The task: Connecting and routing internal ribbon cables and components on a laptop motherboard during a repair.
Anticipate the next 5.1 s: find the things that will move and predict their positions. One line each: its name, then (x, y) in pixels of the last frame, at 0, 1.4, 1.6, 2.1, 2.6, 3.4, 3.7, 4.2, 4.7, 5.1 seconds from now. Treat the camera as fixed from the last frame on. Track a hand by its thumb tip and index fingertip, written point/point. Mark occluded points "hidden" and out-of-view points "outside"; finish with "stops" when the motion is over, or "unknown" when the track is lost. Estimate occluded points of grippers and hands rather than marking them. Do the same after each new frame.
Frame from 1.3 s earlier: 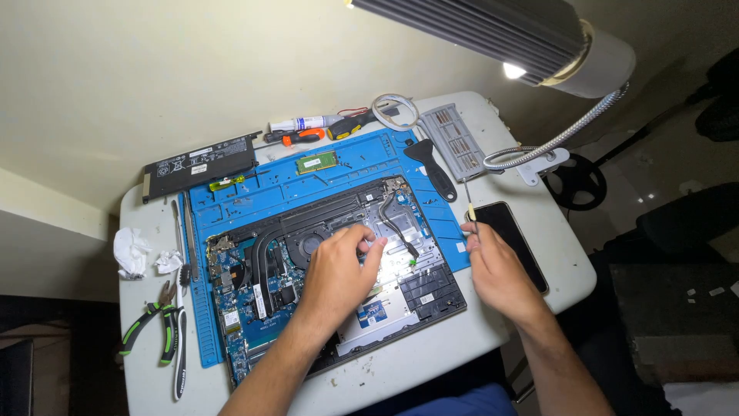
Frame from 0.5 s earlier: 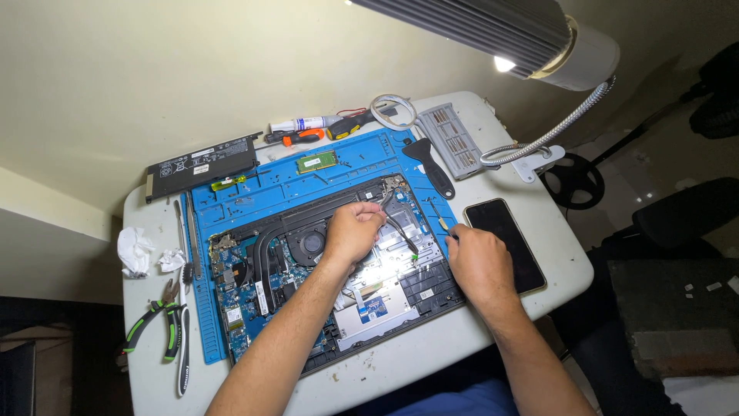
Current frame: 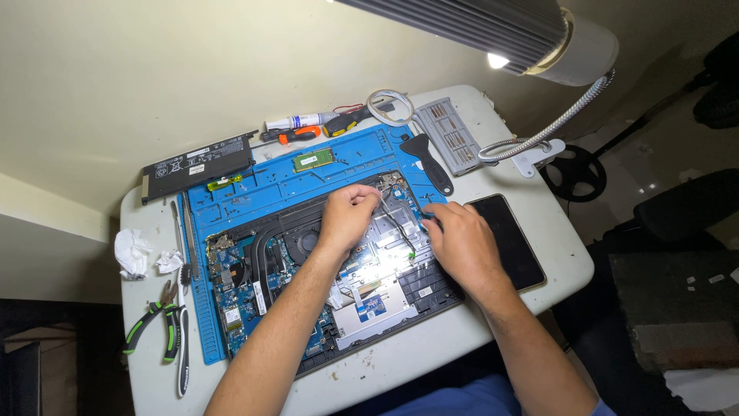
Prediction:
black laptop cable bundle with green tape: (394, 222) (366, 224) (370, 223) (367, 198) (363, 201) (360, 204) (359, 208) (359, 206) (359, 209) (356, 214)
left hand: (374, 200)/(379, 195) (369, 190)/(371, 189) (369, 193)/(368, 192) (360, 204)/(361, 192) (353, 204)/(361, 200) (351, 208)/(357, 205) (352, 210)/(355, 208) (350, 203)/(354, 204) (355, 217)/(357, 209) (355, 228)/(358, 223)
right hand: (430, 222)/(428, 210) (387, 188)/(393, 191) (387, 190)/(391, 192) (381, 188)/(384, 188) (383, 193)/(386, 188) (381, 200)/(375, 200) (379, 201)/(375, 201) (380, 207)/(376, 206) (377, 210)/(371, 203) (378, 205)/(370, 199)

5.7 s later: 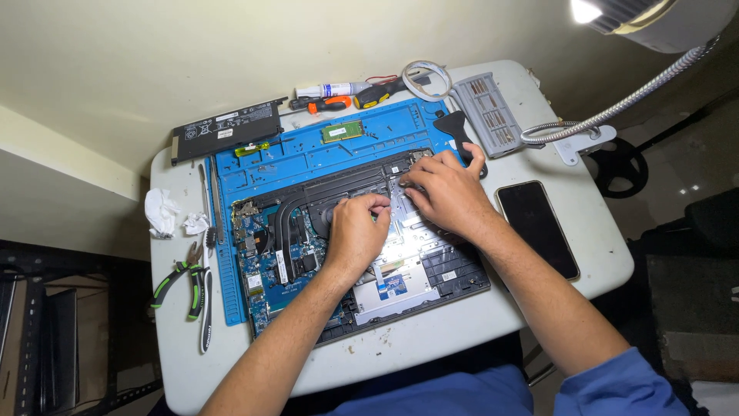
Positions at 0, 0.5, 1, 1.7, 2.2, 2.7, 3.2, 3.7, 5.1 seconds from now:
black laptop cable bundle with green tape: (389, 192) (393, 196) (397, 206) (409, 199) (400, 203) (399, 203) (399, 203) (402, 211) (398, 204)
left hand: (387, 211)/(389, 204) (408, 224)/(400, 209) (371, 210)/(381, 201) (413, 180)/(410, 173) (392, 170)/(394, 170) (394, 165)/(391, 166) (401, 165)/(399, 167) (413, 176)/(413, 174) (398, 176)/(398, 174)
right hand: (411, 190)/(409, 183) (397, 198)/(401, 196) (394, 200)/(396, 195) (411, 213)/(413, 176) (429, 176)/(422, 159) (435, 181)/(413, 167) (437, 171)/(414, 166) (436, 171)/(418, 169) (436, 168)/(423, 158)

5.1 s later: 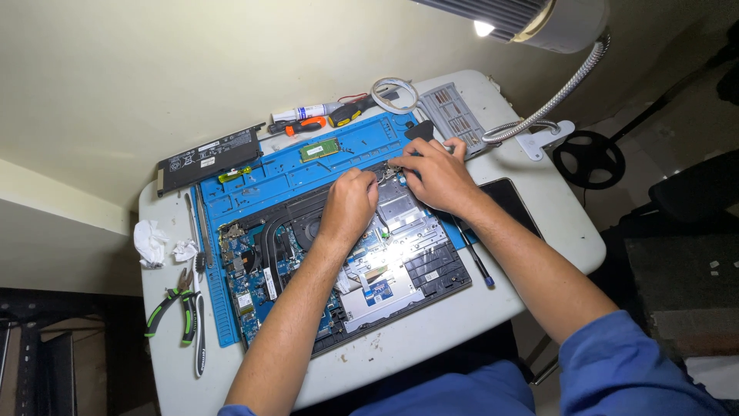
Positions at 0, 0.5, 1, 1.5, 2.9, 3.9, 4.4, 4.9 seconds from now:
left hand: (375, 186)/(375, 184) (374, 185)/(376, 184) (373, 187)/(377, 184) (374, 190)/(378, 190) (370, 199)/(368, 196) (373, 199)/(377, 197) (368, 196)/(372, 192) (375, 194)/(370, 199)
right hand: (409, 175)/(396, 167) (403, 185)/(391, 180) (403, 183)/(390, 180) (409, 188)/(391, 182) (402, 198)/(384, 189) (395, 195)/(382, 186) stops

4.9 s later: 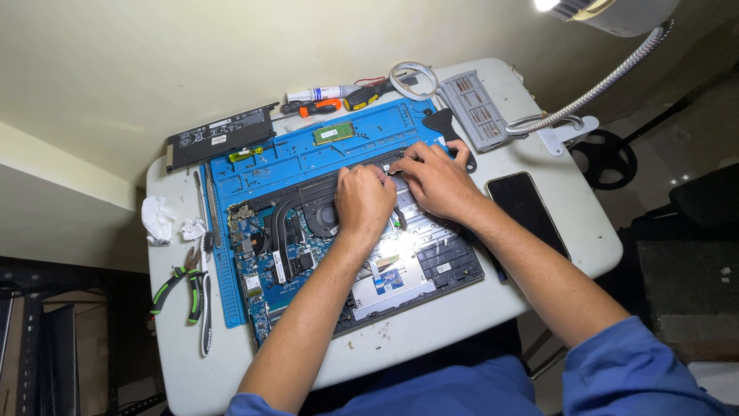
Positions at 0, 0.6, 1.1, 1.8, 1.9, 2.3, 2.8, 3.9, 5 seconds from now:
black laptop cable bundle with green tape: (397, 208) (396, 201) (400, 205) (386, 196) stops
left hand: (389, 181)/(384, 185) (382, 179)/(382, 177) (392, 178)/(395, 176) (221, 333)/(217, 378) (238, 345)/(239, 382) (270, 326)/(278, 338) (278, 323)/(280, 342) (272, 322)/(278, 327) (273, 320)/(280, 327)
right hand: (410, 177)/(399, 172) (425, 167)/(413, 157) (426, 180)/(409, 165) (464, 273)/(508, 296) (442, 281)/(492, 290) (405, 232)/(395, 217) (405, 236)/(398, 219) (417, 221)/(417, 221) (399, 223)/(392, 213)

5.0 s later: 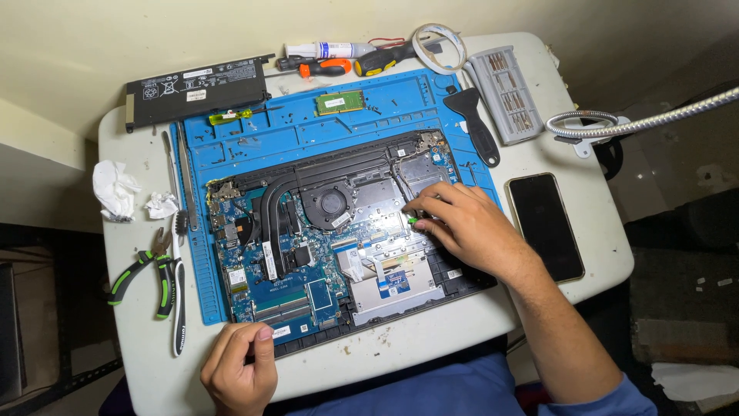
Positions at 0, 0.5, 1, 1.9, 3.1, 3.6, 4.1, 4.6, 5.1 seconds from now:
left hand: (262, 328)/(268, 333) (264, 329)/(270, 334) (263, 328)/(269, 334) (264, 326)/(270, 332) (389, 232)/(390, 229) (386, 229)/(388, 223) (387, 231)/(389, 227) (383, 226)/(384, 227) (384, 226)/(381, 234)
right hand: (416, 225)/(407, 212) (416, 225)/(404, 212) (421, 221)/(412, 216) (398, 228)/(391, 223) (404, 225)/(403, 219) (408, 235)/(404, 228) stops

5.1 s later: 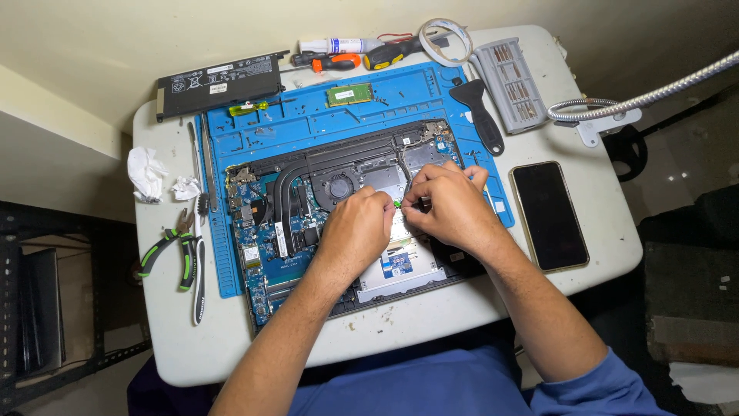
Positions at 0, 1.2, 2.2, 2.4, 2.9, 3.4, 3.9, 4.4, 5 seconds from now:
left hand: (388, 209)/(385, 217) (395, 213)/(389, 212) (387, 203)/(390, 200) (391, 206)/(391, 206) (397, 206)/(405, 195) (402, 207)/(412, 206) (397, 207)/(407, 209) (416, 209)/(397, 198) (413, 200)/(409, 201)
right hand: (406, 214)/(410, 211) (407, 219)/(403, 210) (421, 210)/(417, 208) (419, 211)/(417, 207) (419, 213)/(418, 212) (446, 257)/(444, 246) (445, 269)/(450, 264) (448, 272)/(456, 266) (448, 273)/(459, 264)

